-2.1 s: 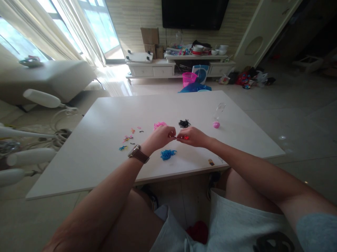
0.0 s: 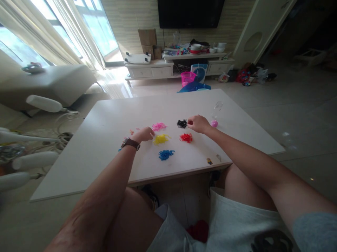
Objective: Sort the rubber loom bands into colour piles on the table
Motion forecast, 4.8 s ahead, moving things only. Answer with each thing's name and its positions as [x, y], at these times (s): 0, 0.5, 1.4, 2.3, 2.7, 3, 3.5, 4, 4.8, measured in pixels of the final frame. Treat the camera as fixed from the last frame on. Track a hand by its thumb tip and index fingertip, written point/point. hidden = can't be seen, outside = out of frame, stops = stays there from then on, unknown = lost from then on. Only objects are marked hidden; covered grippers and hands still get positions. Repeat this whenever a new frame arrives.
yellow loom band: hidden hidden hidden hidden hidden hidden [143, 132] [162, 133] [166, 133]
red loom band: hidden hidden hidden hidden hidden [135, 133] [143, 130] [151, 131] [167, 132]
left hand: [150, 139]/[154, 137] [156, 137]/[155, 133] [130, 135]/[127, 134] unknown
right hand: [189, 125]/[189, 126] [190, 125]/[189, 126] [194, 130]/[193, 129] [194, 130]/[193, 130] [193, 131]/[193, 130] [193, 131]/[193, 130] [190, 130]/[190, 130] [177, 140]/[175, 140] [175, 143]/[166, 141]

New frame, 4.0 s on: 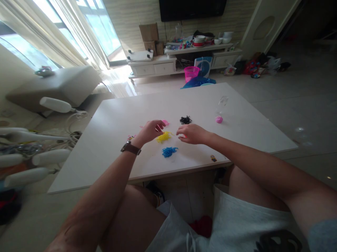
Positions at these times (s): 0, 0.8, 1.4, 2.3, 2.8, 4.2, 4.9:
yellow loom band: [164, 130] [168, 131] [169, 131] [172, 133] [171, 132] hidden hidden
red loom band: [153, 128] [169, 129] [169, 130] [173, 131] [173, 130] [173, 128] [174, 128]
left hand: [164, 133]/[165, 129] [170, 132]/[170, 127] [170, 134]/[169, 127] [160, 124]/[156, 121] [167, 126]/[165, 125] [163, 134]/[163, 133] [162, 141]/[165, 132]
right hand: [180, 137]/[178, 137] [177, 141]/[168, 138] [177, 139]/[168, 137] [179, 138]/[173, 134] [179, 138]/[173, 133] [180, 134]/[175, 131] [181, 133]/[177, 131]

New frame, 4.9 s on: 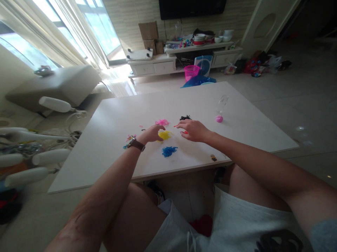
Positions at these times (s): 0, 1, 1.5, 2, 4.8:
red loom band: [175, 127] [190, 130] hidden hidden hidden
left hand: [163, 140]/[166, 131] [163, 143]/[168, 132] [151, 129]/[150, 124] [135, 134]/[131, 132] [128, 134]/[125, 133]
right hand: [181, 132]/[177, 130] [192, 131]/[191, 131] [195, 134]/[194, 134] [196, 133]/[196, 133] [196, 135]/[196, 135]

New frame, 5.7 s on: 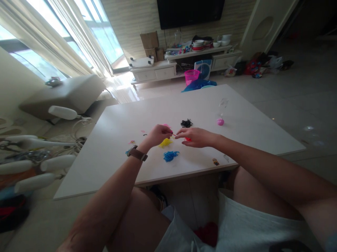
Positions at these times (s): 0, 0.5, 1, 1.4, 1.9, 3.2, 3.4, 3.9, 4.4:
pink loom band: [173, 135] [173, 136] [171, 136] [173, 137] [172, 135] [176, 135] [177, 135] [168, 130] [161, 131]
left hand: [172, 135]/[173, 136] [172, 137]/[172, 137] [170, 137]/[170, 138] [174, 138]/[174, 139] [172, 136]/[172, 137] [178, 138]/[177, 137] [179, 139]/[178, 137] [167, 131]/[166, 133] [162, 131]/[162, 131]
right hand: [183, 143]/[174, 140] [183, 144]/[174, 142] [183, 142]/[176, 141] [183, 144]/[174, 142] [191, 135]/[189, 135] [179, 137]/[179, 138] [179, 137]/[180, 139] [192, 124]/[192, 126] [192, 117]/[192, 120]

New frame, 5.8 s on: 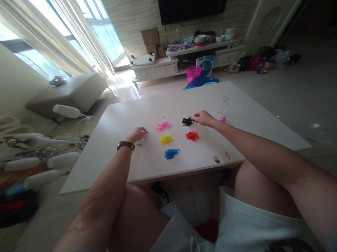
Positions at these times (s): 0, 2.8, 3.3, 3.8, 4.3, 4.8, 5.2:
black loom band: [147, 132] hidden [151, 131] [162, 132] [184, 134] stops
pink loom band: hidden hidden [149, 130] [161, 132] [180, 135] stops
left hand: [146, 135]/[146, 133] [145, 135]/[148, 133] [150, 133]/[151, 130] [166, 130]/[166, 132] [181, 137]/[181, 138] [179, 136]/[179, 138] [178, 137]/[178, 139]
right hand: [193, 120]/[193, 122] [189, 127]/[188, 130] [191, 134]/[190, 137] [188, 136]/[186, 137] [183, 137]/[182, 137] stops

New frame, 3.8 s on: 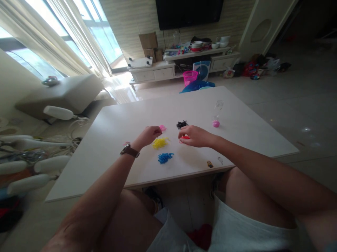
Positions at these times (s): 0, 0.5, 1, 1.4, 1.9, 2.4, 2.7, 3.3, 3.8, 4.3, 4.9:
black loom band: [157, 137] [175, 140] [175, 139] [175, 141] [175, 139] [174, 141] [175, 141] [174, 141] [173, 140] [182, 130] hidden
pink loom band: [156, 136] [174, 140] [173, 139] [173, 141] [172, 140] [172, 141] [173, 141] [172, 141] [172, 141] [163, 132] hidden
left hand: [160, 134]/[161, 136] [175, 141]/[174, 142] [173, 141]/[173, 142] [172, 141]/[172, 143] [170, 142]/[170, 143] [170, 143]/[170, 145] [171, 144]/[170, 145] [170, 143]/[170, 144] [170, 142]/[170, 144] [163, 136]/[164, 137] [135, 136]/[135, 136]
right hand: [181, 140]/[180, 142] [176, 142]/[176, 141] [178, 140]/[177, 142] [178, 141]/[177, 143] [178, 140]/[179, 142] [178, 142]/[179, 144] [178, 142]/[179, 143] [178, 141]/[178, 143] [178, 145]/[175, 147] [184, 131]/[182, 131] [189, 129]/[186, 126]

